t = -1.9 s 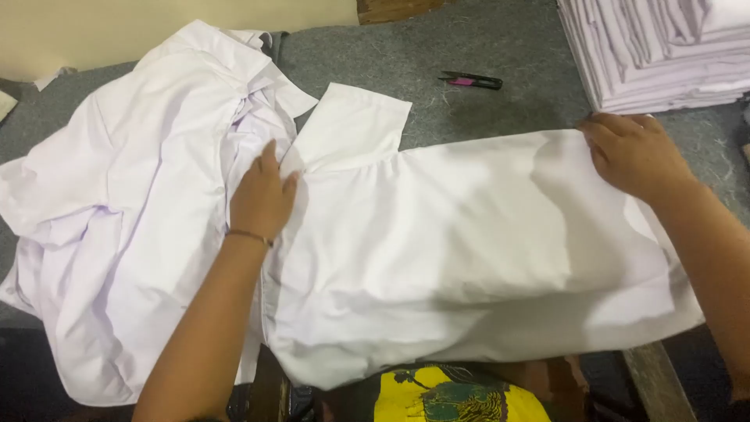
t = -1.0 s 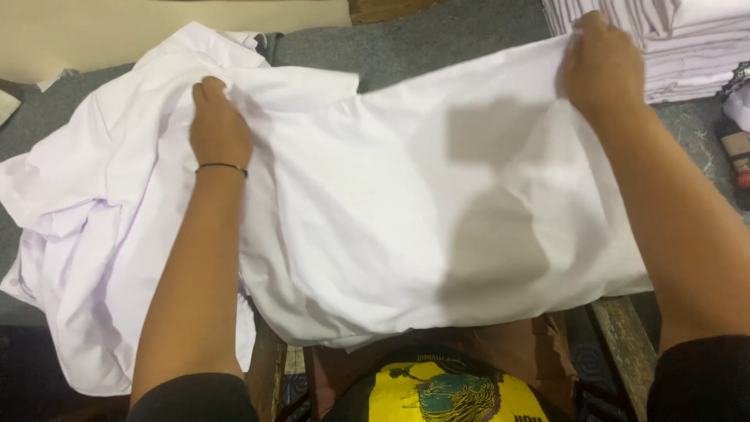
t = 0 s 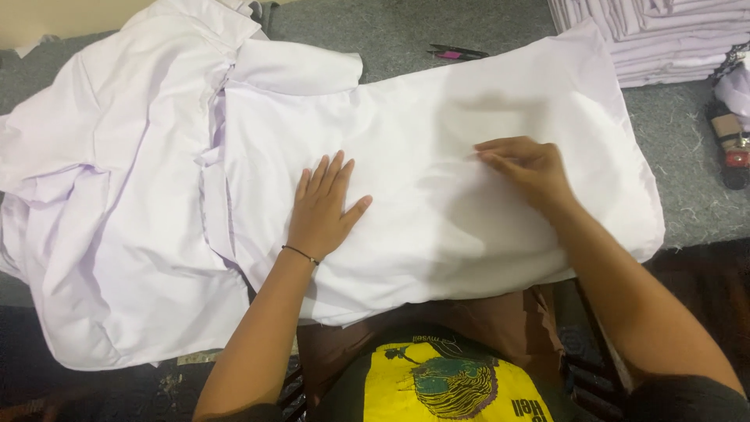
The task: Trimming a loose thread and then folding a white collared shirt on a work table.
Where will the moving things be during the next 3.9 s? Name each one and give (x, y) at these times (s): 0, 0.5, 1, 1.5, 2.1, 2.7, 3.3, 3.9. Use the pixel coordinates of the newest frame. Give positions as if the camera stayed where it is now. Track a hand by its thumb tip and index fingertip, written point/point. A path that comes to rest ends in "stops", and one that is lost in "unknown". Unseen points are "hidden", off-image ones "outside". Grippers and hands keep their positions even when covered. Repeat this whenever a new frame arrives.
left hand: (370, 197)/(350, 165) (373, 196)/(354, 165) (372, 196)/(354, 166) (370, 196)/(357, 164) (375, 197)/(357, 167) (372, 199)/(358, 165) (350, 238)/(333, 195) (246, 182)/(251, 165)
right hand: (482, 159)/(484, 160) (503, 187)/(499, 176) (546, 162)/(540, 160) (685, 149)/(713, 117) (541, 171)/(549, 133) (557, 184)/(556, 146) (606, 169)/(612, 137) (609, 170)/(613, 144)

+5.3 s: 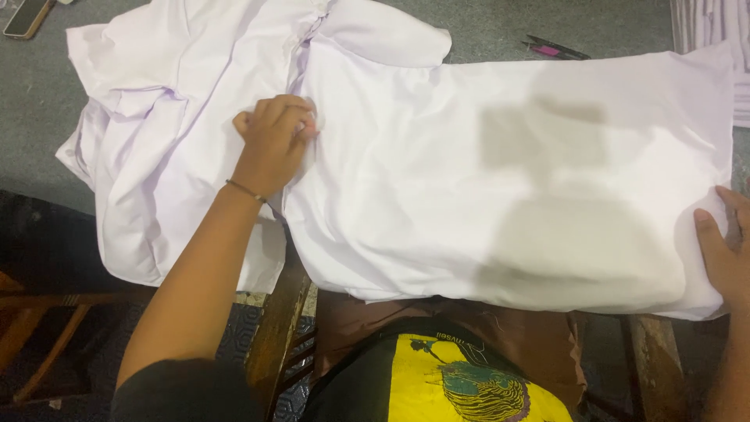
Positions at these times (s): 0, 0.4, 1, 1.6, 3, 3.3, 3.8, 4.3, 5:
white collared shirt: (492, 182) (494, 179) (488, 184) (481, 141) (473, 130) (478, 127) stops
left hand: (302, 127)/(307, 132) (313, 301)/(320, 303) (309, 87)/(290, 61) outside/(266, 2) (302, 208)/(295, 202) (314, 206)/(296, 196) (407, 171)/(392, 142) stops
right hand: (704, 215)/(719, 191) (702, 214)/(718, 190) (693, 97)/(692, 71) outside (713, 215)/(745, 242) (680, 193)/(699, 182) (465, 207)/(469, 167) (742, 208)/outside (648, 259)/(680, 211)

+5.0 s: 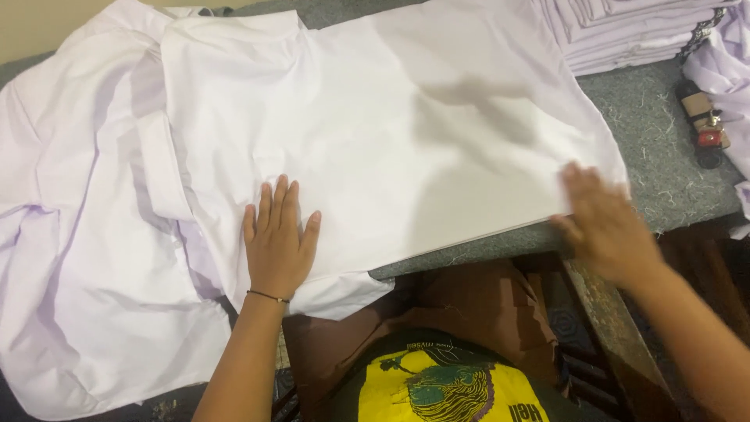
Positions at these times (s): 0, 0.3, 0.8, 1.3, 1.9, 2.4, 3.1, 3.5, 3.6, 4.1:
white collared shirt: (363, 147) (370, 147) (368, 145) (364, 142) (366, 147) (364, 147) (373, 150) (366, 154) (365, 156) (351, 161)
left hand: (314, 216)/(294, 185) (316, 216)/(294, 184) (317, 215)/(296, 184) (318, 213)/(295, 188) (318, 212)/(297, 187) (315, 213)/(295, 188) (262, 295)/(212, 266) (276, 309)/(258, 273) (271, 314)/(247, 276) (215, 289)/(206, 285)
right hand: (554, 221)/(564, 170) (571, 176)/(601, 133) (558, 159)/(569, 116) (411, 184)/(404, 159) (570, 127)/(595, 100) (428, 183)/(425, 142) (497, 167)/(501, 134) (335, 255)/(315, 215) (316, 303)/(290, 258) (261, 253)/(254, 241)

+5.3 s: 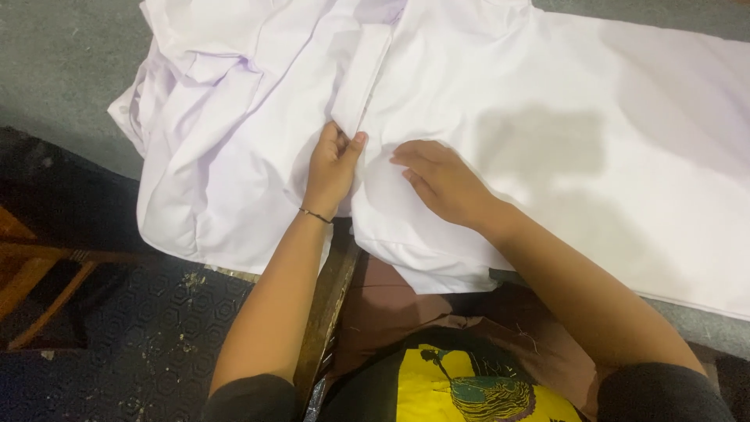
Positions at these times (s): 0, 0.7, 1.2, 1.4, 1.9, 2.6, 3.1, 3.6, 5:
white collared shirt: (533, 152) (534, 155) (536, 158) (538, 158) (566, 159) (572, 160) (569, 164) (568, 179) (539, 175)
left hand: (363, 129)/(357, 118) (366, 131)/(356, 119) (366, 133)/(354, 118) (367, 133)/(355, 118) (378, 153)/(351, 131) (368, 227)/(365, 218) (354, 215)/(347, 209) (351, 248)/(328, 243) outside
right hand: (406, 171)/(393, 162) (389, 241)/(375, 195) (390, 278)/(377, 228) (404, 339)/(406, 306) (432, 328)/(428, 307) (741, 325)/(729, 285) outside outside outside

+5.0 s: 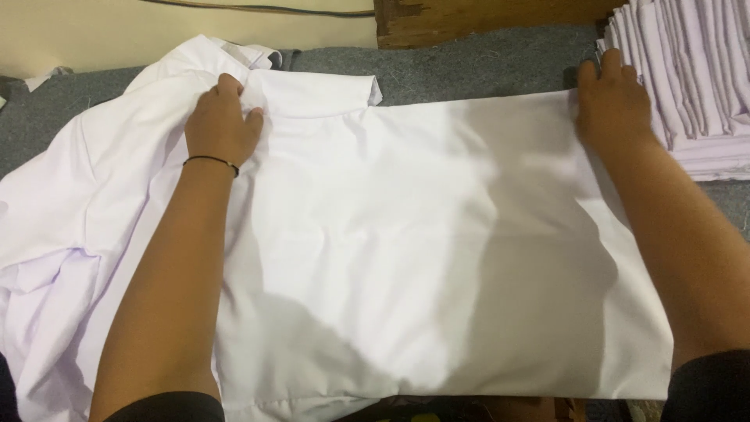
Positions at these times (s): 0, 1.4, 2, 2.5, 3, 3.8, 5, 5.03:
white collared shirt: (428, 246) (437, 247) (431, 241) (435, 260) (430, 268) (454, 289) (441, 242) (440, 242)
left hand: (254, 112)/(236, 96) (371, 135)/(359, 105) (362, 161)/(361, 123) (316, 312)/(311, 266) (221, 382)/(252, 354) (226, 366)/(252, 341) (236, 323)/(251, 294) (238, 329)/(252, 290)
right hand: (589, 101)/(591, 75) (469, 166)/(470, 140) (534, 168)/(546, 126) (665, 289)/(653, 244) (712, 385)/(680, 340) outside (693, 286)/(708, 273) (693, 287)/(707, 272)

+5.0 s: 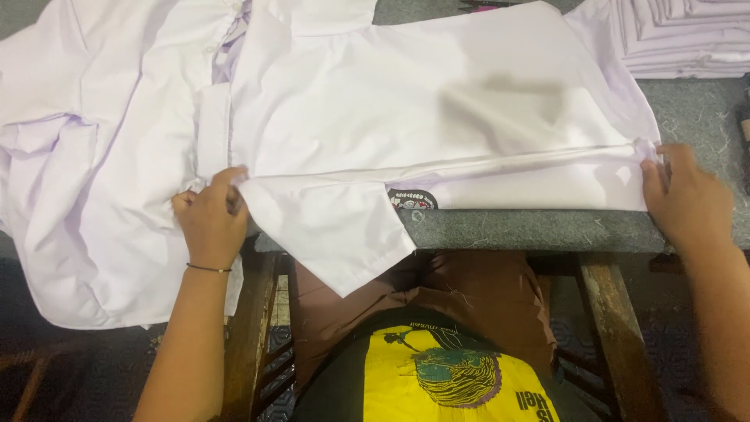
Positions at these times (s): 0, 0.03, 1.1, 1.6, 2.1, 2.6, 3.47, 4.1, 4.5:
white collared shirt: (428, 127) (427, 127) (404, 132) (411, 131) (418, 132) (420, 138) (405, 139) (418, 136) (415, 135)
left hand: (234, 201)/(248, 174) (236, 207)/(249, 171) (257, 200)/(281, 185) (270, 194)/(291, 175) (270, 193)/(292, 174) (271, 195)/(292, 176) (276, 248)/(258, 237) (265, 187)/(275, 183) (274, 183)/(273, 169)
right hand: (650, 170)/(664, 159) (650, 170)/(664, 158) (349, 246)/(332, 228) (347, 322)/(339, 309) (353, 309)/(341, 295) (354, 284)/(328, 264) (345, 234)/(326, 219) (388, 186)/(379, 188) (373, 195)/(367, 174)

